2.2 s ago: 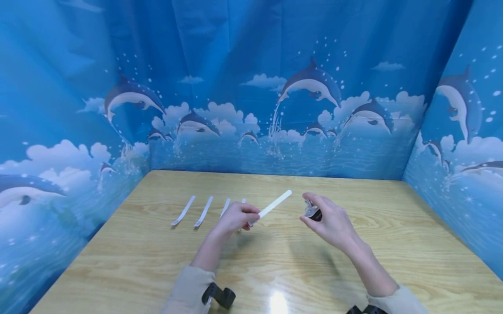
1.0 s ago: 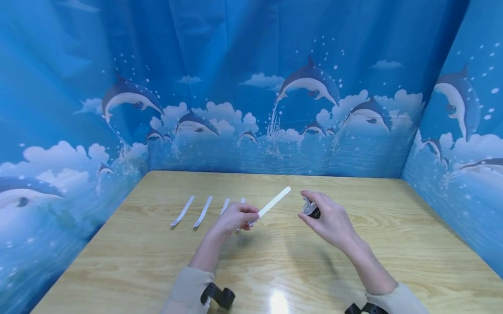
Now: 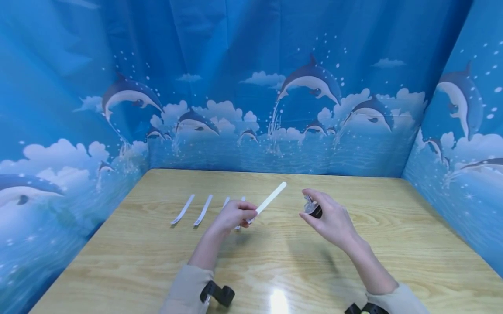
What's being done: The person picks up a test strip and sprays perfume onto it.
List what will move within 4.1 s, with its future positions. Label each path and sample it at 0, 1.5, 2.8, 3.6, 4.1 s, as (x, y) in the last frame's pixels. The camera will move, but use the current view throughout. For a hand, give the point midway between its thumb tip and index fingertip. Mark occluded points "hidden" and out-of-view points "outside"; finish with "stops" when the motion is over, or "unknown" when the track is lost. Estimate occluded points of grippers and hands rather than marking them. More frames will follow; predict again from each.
white paper test strip: (268, 201) (264, 194) (267, 207) (263, 212) (263, 214)
small glass perfume bottle: (312, 207) (331, 201) (349, 206) (348, 211) (348, 213)
left hand: (257, 213) (259, 207) (264, 218) (261, 222) (262, 224)
right hand: (302, 203) (326, 195) (344, 202) (344, 208) (343, 209)

